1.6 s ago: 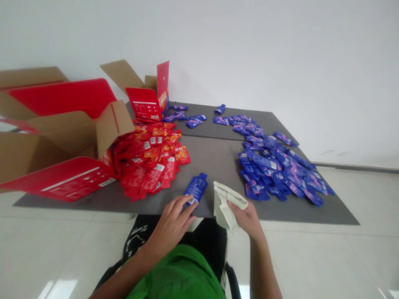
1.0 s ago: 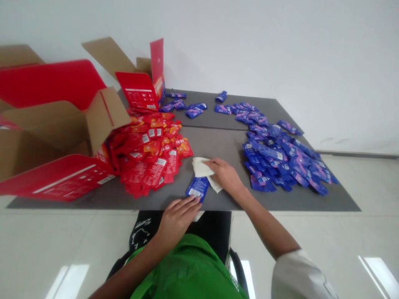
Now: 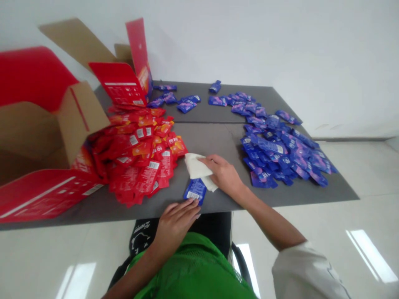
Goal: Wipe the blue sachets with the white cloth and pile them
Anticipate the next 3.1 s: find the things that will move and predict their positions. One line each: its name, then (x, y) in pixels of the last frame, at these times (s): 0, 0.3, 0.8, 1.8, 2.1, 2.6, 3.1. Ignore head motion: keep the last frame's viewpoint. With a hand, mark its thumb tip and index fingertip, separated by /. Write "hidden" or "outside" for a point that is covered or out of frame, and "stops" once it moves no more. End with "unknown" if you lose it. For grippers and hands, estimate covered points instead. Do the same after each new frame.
white cloth: (199, 169) (192, 187) (192, 187) (185, 203) (202, 163) (230, 195) (243, 223)
blue sachet: (195, 190) (200, 188) (199, 186) (198, 185) (197, 184) (200, 181) (218, 162)
right hand: (210, 174)/(197, 163) (202, 183)/(191, 176) (202, 183)/(191, 176) (196, 197)/(184, 190) (213, 164)/(201, 154) (233, 194)/(227, 182) (249, 217)/(230, 211)

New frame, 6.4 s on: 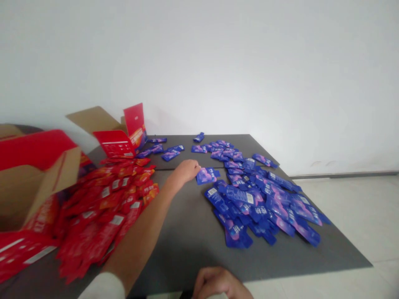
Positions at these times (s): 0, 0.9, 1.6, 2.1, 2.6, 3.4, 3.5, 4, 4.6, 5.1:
white cloth: hidden outside (166, 251) (163, 247) (159, 251) (177, 221) (170, 233) (164, 241) (149, 274) (155, 257)
blue sachet: (208, 175) (168, 242) (164, 258) (170, 260) (173, 256) (167, 253) (165, 260) (168, 262) (174, 237) (174, 232)
left hand: (199, 167)/(198, 173) (151, 247)/(151, 255) (156, 298)/(166, 285) (156, 295)/(166, 285) (157, 293)/(166, 286) (156, 294)/(166, 283) (156, 293)/(166, 284) (157, 293)/(165, 285) (156, 291)/(161, 289) (157, 292)/(162, 288)

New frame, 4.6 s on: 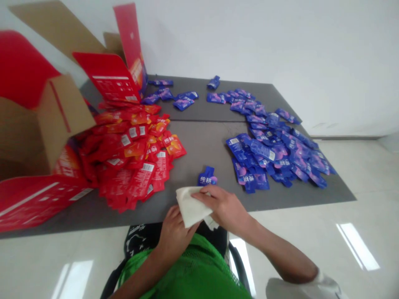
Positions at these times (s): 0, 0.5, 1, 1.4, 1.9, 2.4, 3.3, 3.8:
white cloth: (193, 207) (196, 196) (202, 174) (202, 177) (199, 191) (197, 202) (240, 216) (249, 236)
blue sachet: (206, 182) (206, 178) (203, 196) (202, 197) (205, 195) (206, 181) (207, 187) (241, 151)
left hand: (200, 217)/(201, 215) (201, 217)/(203, 215) (201, 217)/(205, 214) (201, 218)/(205, 214) (201, 218)/(204, 215) (200, 217)/(202, 215) (205, 189)/(201, 176) (239, 157)/(233, 163)
right hand: (211, 200)/(194, 190) (213, 194)/(196, 183) (217, 179)/(201, 166) (214, 180)/(201, 169) (211, 191)/(197, 180) (210, 199)/(195, 190) (240, 212)/(232, 207) (253, 233)/(235, 225)

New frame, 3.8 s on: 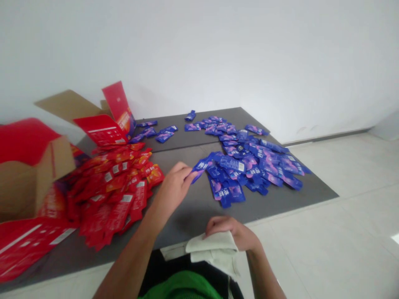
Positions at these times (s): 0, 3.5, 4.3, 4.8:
white cloth: (214, 252) (203, 240) (215, 239) (167, 224)
blue sachet: hidden (191, 183) (180, 205) (180, 197)
left hand: (197, 173)/(197, 179) (190, 168)/(185, 183) (177, 213)/(173, 196) (179, 241)/(180, 236)
right hand: (216, 246)/(203, 242) (215, 250)/(206, 246) (210, 237)/(208, 240) (180, 219)/(165, 212)

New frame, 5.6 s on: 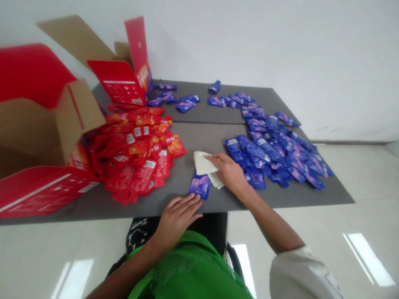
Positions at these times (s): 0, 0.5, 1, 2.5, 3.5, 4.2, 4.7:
white cloth: (206, 166) (205, 167) (203, 167) (202, 167) (227, 203) (238, 234) (243, 228)
left hand: (200, 213)/(203, 203) (200, 213)/(202, 204) (201, 213)/(202, 204) (201, 212)/(202, 203) (201, 183)/(199, 167) (262, 142)/(265, 139) (271, 156)/(271, 155)
right hand: (219, 170)/(205, 159) (219, 172)/(204, 159) (216, 172)/(202, 159) (214, 170)/(200, 158) (230, 199)/(224, 190) (246, 233)/(224, 223) (251, 234)/(222, 222)

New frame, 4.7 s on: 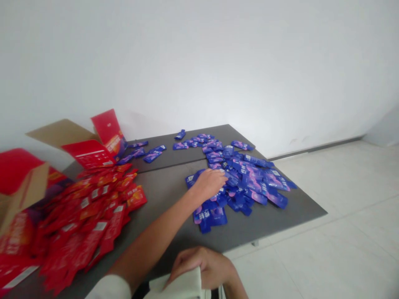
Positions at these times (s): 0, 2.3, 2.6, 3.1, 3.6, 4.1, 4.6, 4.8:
white cloth: (184, 287) (175, 275) (187, 292) (184, 243) (141, 248) (142, 245) (146, 237) (142, 236)
blue sachet: (181, 146) (179, 186) (152, 232) (143, 245) (149, 243) (148, 250) (145, 255) (145, 256)
left hand: (224, 184)/(226, 183) (182, 174)/(179, 185) (157, 221)/(154, 230) (139, 277)/(144, 255) (135, 292)/(149, 278) (132, 292)/(148, 281) stops
right hand: (183, 294)/(164, 286) (175, 291)/(168, 286) (178, 290)/(174, 288) (181, 238)/(182, 230) (153, 239)/(139, 233) (154, 240)/(140, 234) (158, 234)/(144, 227) (156, 235)/(139, 225)

